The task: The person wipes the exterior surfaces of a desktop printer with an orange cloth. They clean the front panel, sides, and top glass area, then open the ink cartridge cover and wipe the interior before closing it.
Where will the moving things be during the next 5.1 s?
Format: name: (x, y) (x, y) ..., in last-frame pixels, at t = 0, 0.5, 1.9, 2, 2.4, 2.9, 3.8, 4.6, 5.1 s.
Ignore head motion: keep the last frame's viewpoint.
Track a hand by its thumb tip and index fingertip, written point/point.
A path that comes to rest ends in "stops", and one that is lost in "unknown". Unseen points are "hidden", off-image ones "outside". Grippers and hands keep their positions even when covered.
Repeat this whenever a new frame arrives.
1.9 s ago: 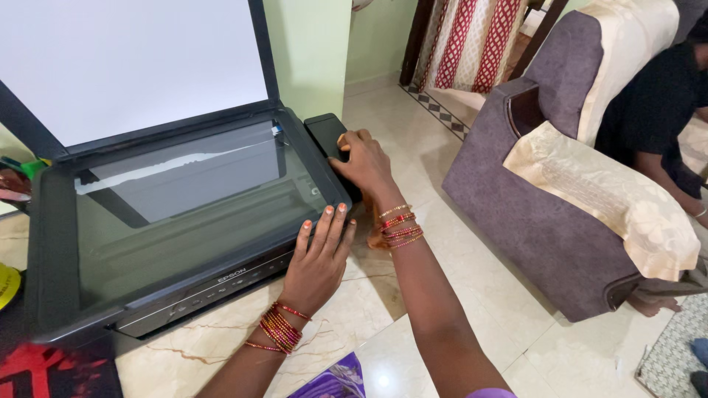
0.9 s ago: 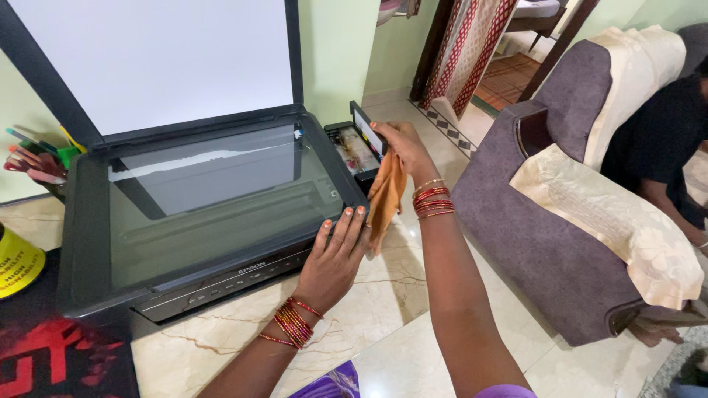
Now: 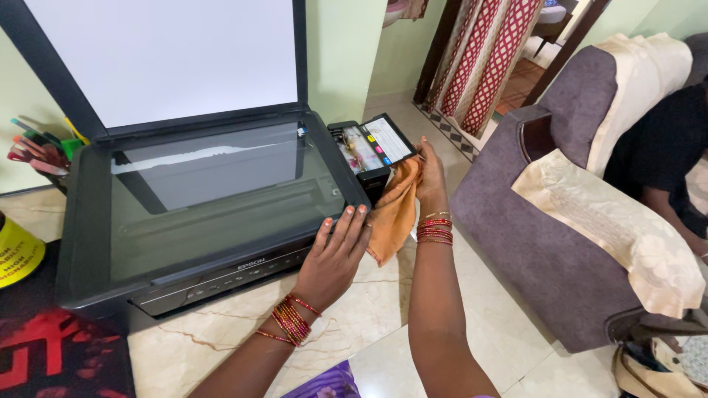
orange cloth: (395, 210) (396, 211) (388, 198) (382, 191) (375, 174) (383, 189) (385, 200) (383, 194) (384, 193)
black ink tank cover: (388, 139) (385, 134) (387, 123) (391, 127) (396, 132) (403, 133) (397, 124) (389, 121) (389, 120)
left hand: (354, 251)/(364, 224) (372, 248)/(376, 217) (378, 130)/(378, 136) (376, 115)/(372, 123) (376, 117)/(359, 116) (391, 131)/(395, 127) (413, 143)/(411, 138) (370, 162)/(418, 140) (366, 174)/(408, 143)
right hand: (424, 137)/(411, 142) (412, 135)/(403, 138) (410, 142)/(398, 147) (409, 141)/(400, 150) (417, 137)/(406, 145) (418, 137)/(406, 142) stops

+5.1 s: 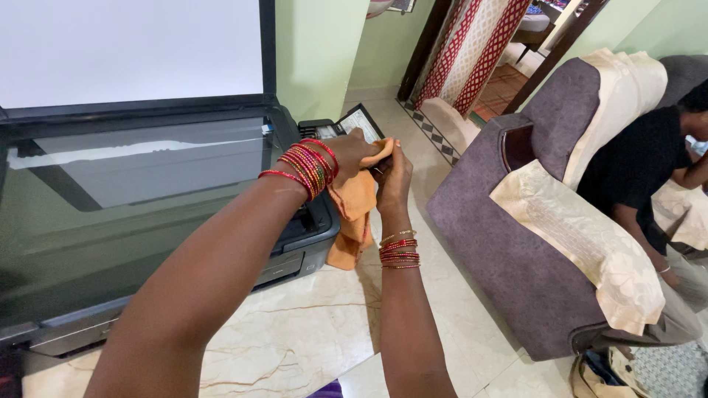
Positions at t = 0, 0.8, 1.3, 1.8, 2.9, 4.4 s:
orange cloth: (354, 205) (355, 197) (352, 204) (354, 202) (349, 189) (352, 192)
left hand: (336, 183)/(382, 152) (361, 159)/(371, 152) (359, 163)/(378, 157) (339, 175)/(360, 153) (334, 134)/(331, 136) (338, 135)/(340, 127)

